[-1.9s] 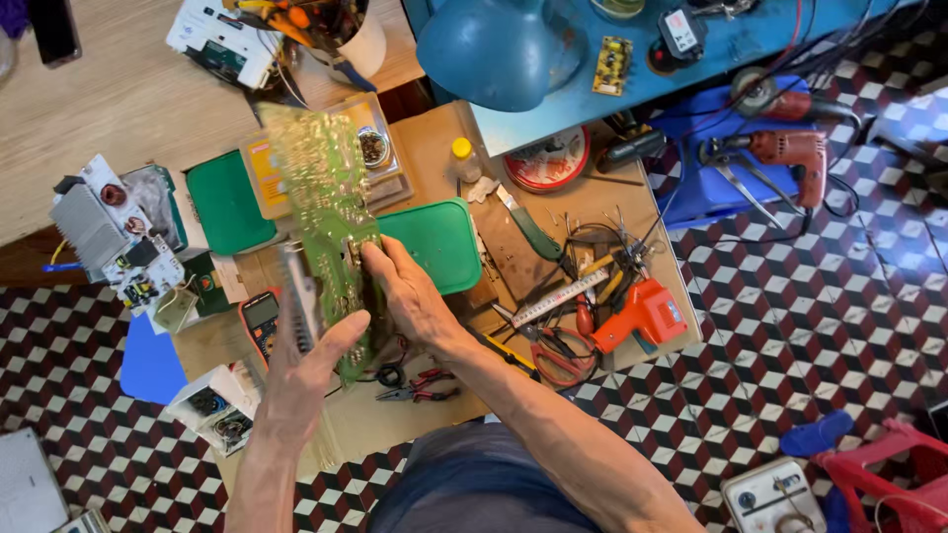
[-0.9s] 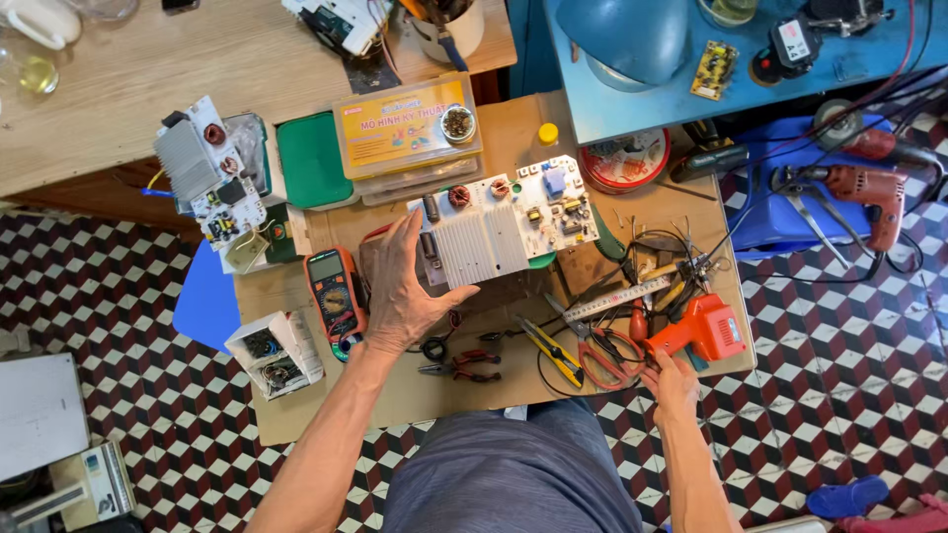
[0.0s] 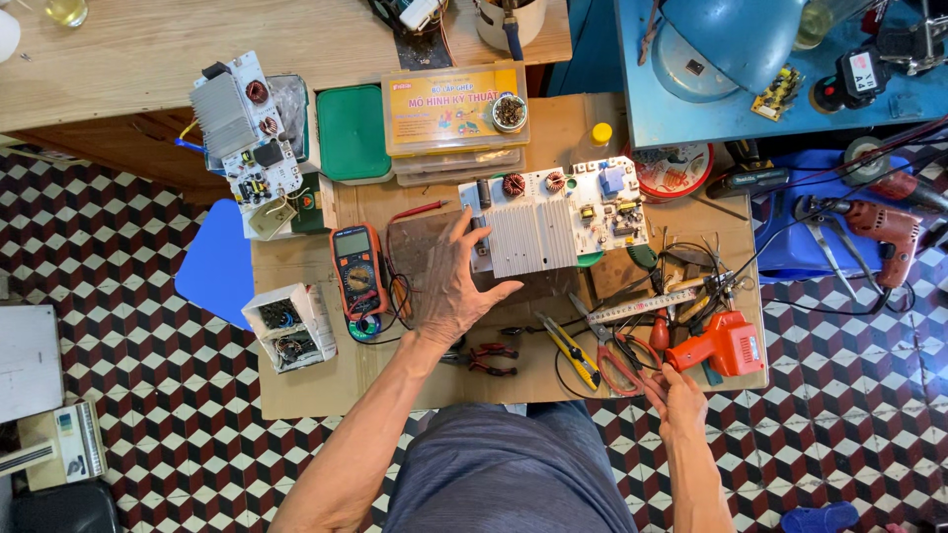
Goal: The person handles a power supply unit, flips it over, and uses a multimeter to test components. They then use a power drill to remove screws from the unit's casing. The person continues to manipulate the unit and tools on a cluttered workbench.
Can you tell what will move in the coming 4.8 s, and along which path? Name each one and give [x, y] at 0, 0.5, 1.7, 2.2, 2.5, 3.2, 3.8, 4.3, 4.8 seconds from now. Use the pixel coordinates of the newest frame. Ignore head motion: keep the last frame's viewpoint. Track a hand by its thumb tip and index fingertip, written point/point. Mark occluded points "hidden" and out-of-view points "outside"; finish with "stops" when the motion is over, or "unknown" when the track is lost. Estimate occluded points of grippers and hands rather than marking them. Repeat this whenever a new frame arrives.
green and white circuit board with heatsink: [551, 219] [563, 212] [563, 212] [563, 212] [563, 212] [563, 212] [554, 217] [537, 177] [540, 217]
yellow and black cordless drill: [747, 175] [747, 175] [747, 175] [747, 175] [758, 186] [824, 252] [920, 378] [826, 419] [714, 368]
left hand: [519, 289]/[485, 229] [510, 283]/[499, 258] [694, 274]/[686, 260] [735, 311]/[720, 283] [634, 347]/[616, 325] [729, 303]/[722, 279] [552, 264]/[561, 202] [500, 214]/[522, 200] [507, 229]/[526, 234]
right hand: [668, 366]/[663, 370] [645, 359]/[644, 359] [812, 292]/[802, 278] [792, 175]/[800, 165] [762, 142]/[773, 128] [808, 275]/[805, 281] [873, 408]/[877, 354] [731, 423]/[753, 388] [657, 377]/[668, 354]

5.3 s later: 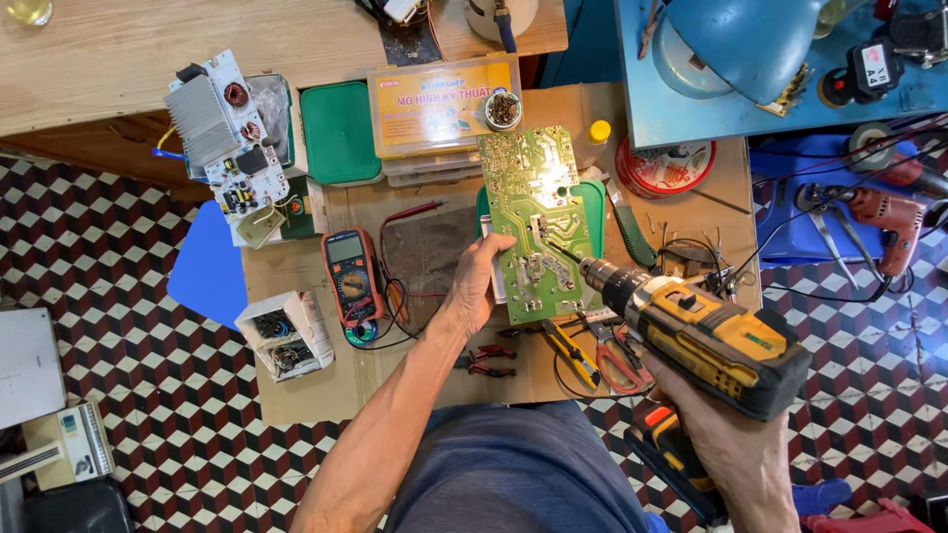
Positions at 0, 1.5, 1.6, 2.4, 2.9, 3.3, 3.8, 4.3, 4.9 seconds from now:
green and white circuit board with heatsink: [535, 225] [539, 224] [537, 225] [547, 224] [434, 277] [363, 312] [399, 278] [442, 270] [437, 278]
yellow and black cordless drill: [704, 343] [679, 280] [671, 276] [709, 272] [590, 341] [444, 354] [481, 328] [500, 371] [493, 371]
left hand: [508, 238]/[517, 243] [519, 246]/[525, 238] [518, 246]/[524, 237] [527, 257]/[531, 235] [419, 316]/[428, 297] [363, 339]/[366, 325] [389, 300]/[392, 291] [429, 279]/[422, 268] [430, 268]/[420, 259]
right hand: [656, 363]/[669, 339] [635, 315]/[643, 294] [631, 312]/[642, 289] [660, 321]/[669, 309] [570, 379]/[577, 360] [454, 378]/[464, 366] [481, 344]/[483, 337] [499, 382]/[506, 363] [485, 384]/[500, 363]

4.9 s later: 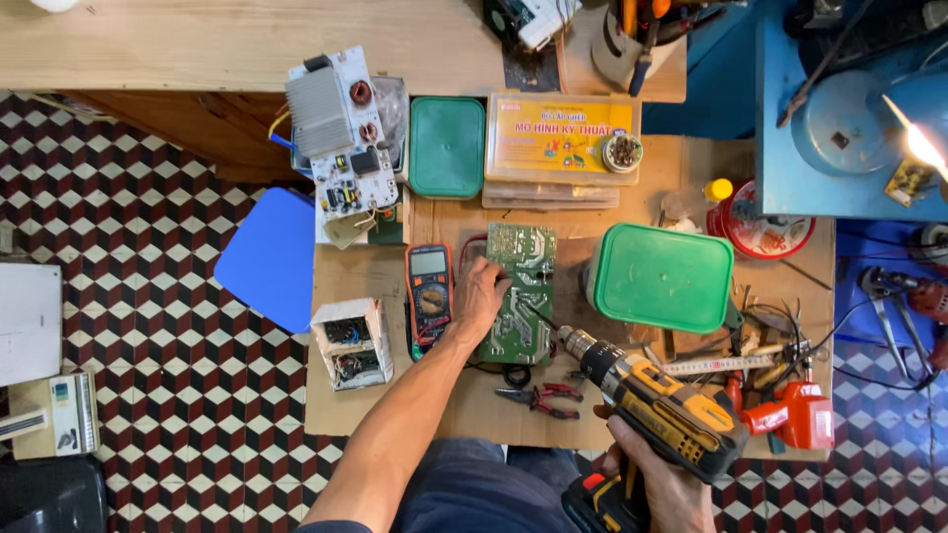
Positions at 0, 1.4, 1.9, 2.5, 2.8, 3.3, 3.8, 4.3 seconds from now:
yellow and black cordless drill: [664, 412] [711, 377] [629, 381] [584, 356] [602, 381] [606, 391] stops
left hand: [510, 282]/[501, 271] [547, 210]/[541, 205] [454, 222]/[449, 215] [489, 294]/[472, 289] [492, 296]/[479, 290] [489, 291]/[483, 286] [500, 305]/[489, 294] [501, 308]/[491, 301]
right hand: [617, 418]/[626, 397] [679, 385]/[688, 340] [588, 391]/[598, 381] [551, 373]/[559, 364] [569, 400]/[574, 394] [576, 409]/[580, 410] stops

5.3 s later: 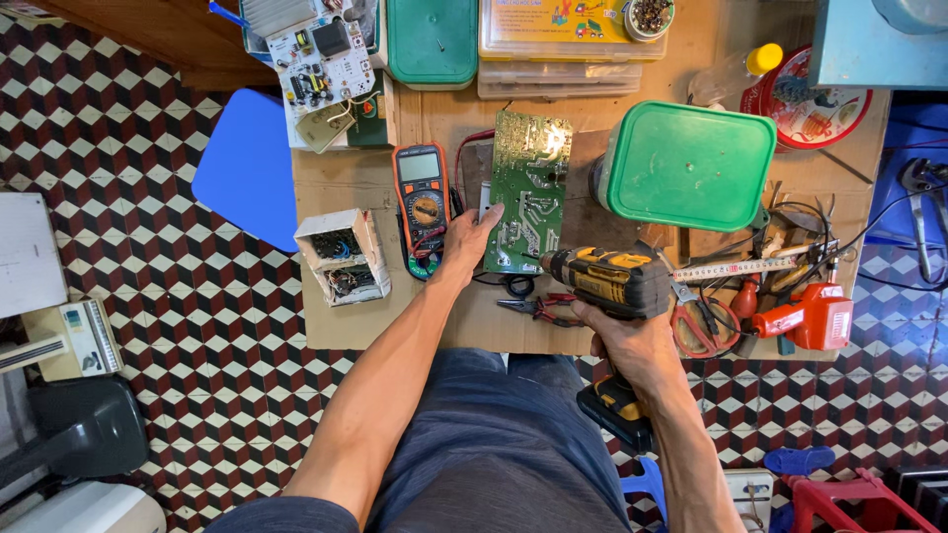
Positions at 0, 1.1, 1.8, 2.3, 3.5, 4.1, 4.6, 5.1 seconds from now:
yellow and black cordless drill: [613, 283] [610, 284] [574, 220] [551, 208] [544, 186] [551, 194] stops
left hand: [500, 207]/[496, 218] [522, 257]/[514, 253] [524, 255]/[515, 251] [521, 258]/[519, 251] [504, 218]/[490, 212] [514, 204]/[504, 191] [512, 202]/[503, 190] [509, 195]/[503, 193]
right hand: [576, 307]/[584, 299] [569, 308]/[578, 302] [543, 248]/[551, 240] [532, 234]/[548, 202] [523, 223]/[532, 203] [525, 227]/[542, 207] [526, 228]/[543, 213] [524, 227]/[542, 224]

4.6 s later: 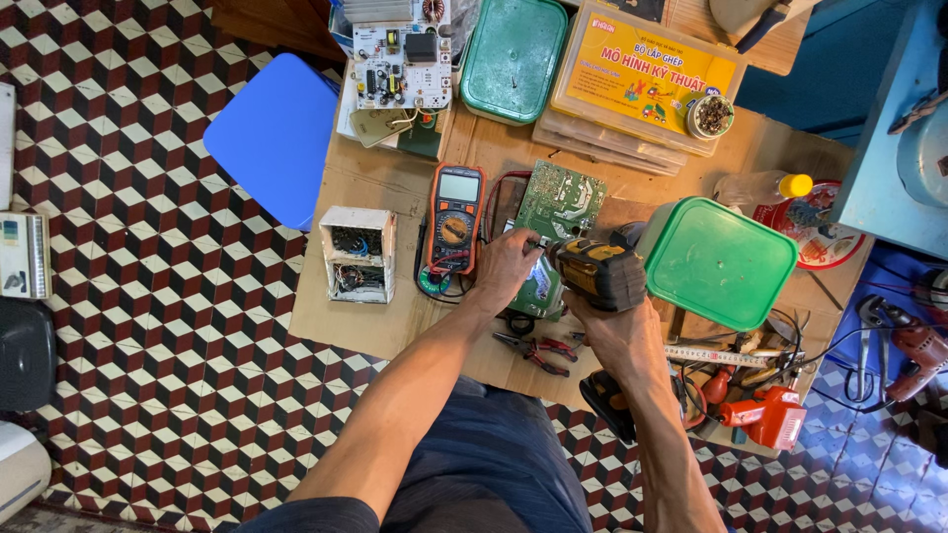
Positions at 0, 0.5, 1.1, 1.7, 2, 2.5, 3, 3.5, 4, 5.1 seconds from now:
yellow and black cordless drill: [600, 274] [608, 281] [631, 298] [613, 314] [611, 314] [626, 305] [615, 315] [603, 324] [608, 333] [599, 346]
left hand: [540, 254]/[534, 239] [538, 246]/[532, 242] [538, 249]/[531, 242] [525, 242]/[534, 244] [540, 240]/[536, 240] [507, 117]/[506, 123] [501, 261]/[500, 248] [510, 286]/[496, 256] [510, 287]/[494, 257] [506, 292]/[489, 274]
right hand: [568, 298]/[582, 285] [572, 300]/[583, 297] [593, 314]/[602, 307] [581, 334]/[592, 326] [582, 331]/[594, 324] [587, 318]/[598, 304] [584, 333]/[589, 323] [568, 346]/[575, 335] [574, 354]/[580, 347] [568, 366]/[572, 361]

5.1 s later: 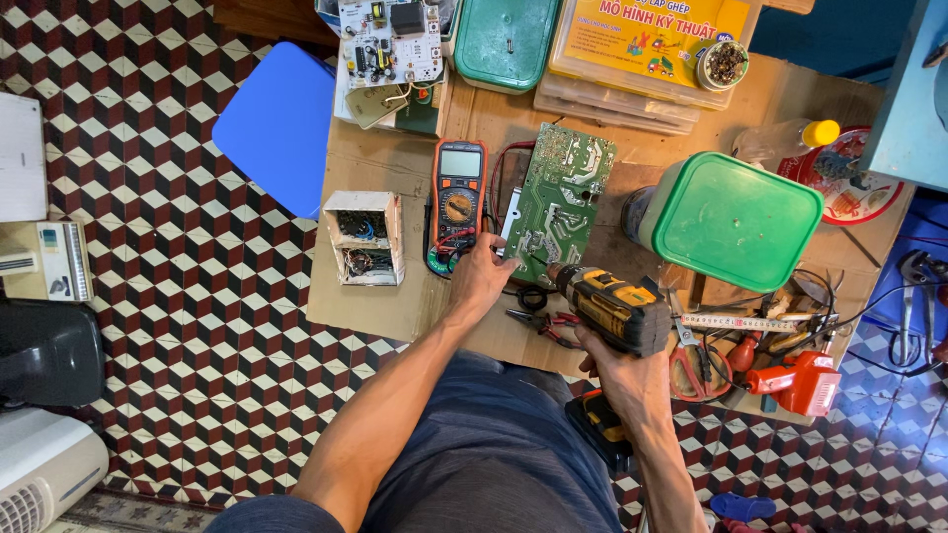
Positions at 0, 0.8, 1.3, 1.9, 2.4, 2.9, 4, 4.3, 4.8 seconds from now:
yellow and black cordless drill: [613, 308] [589, 305] [571, 300] [524, 282] [532, 281] [553, 280] [568, 287] [564, 287] [604, 301]
left hand: [517, 261]/[499, 245] [510, 259]/[502, 250] [508, 258]/[501, 248] [505, 270]/[506, 248] [512, 273]/[516, 254] [516, 271]/[511, 249] [517, 258]/[508, 239] [518, 259]/[514, 247] [515, 251]/[512, 246]
right hand: [581, 330]/[586, 326] [557, 326]/[564, 320] [544, 322]/[567, 296] [518, 307]/[543, 262] [529, 306]/[552, 262] [534, 306]/[566, 268] [538, 313]/[556, 293] [536, 313]/[555, 292] [567, 323]/[583, 306]

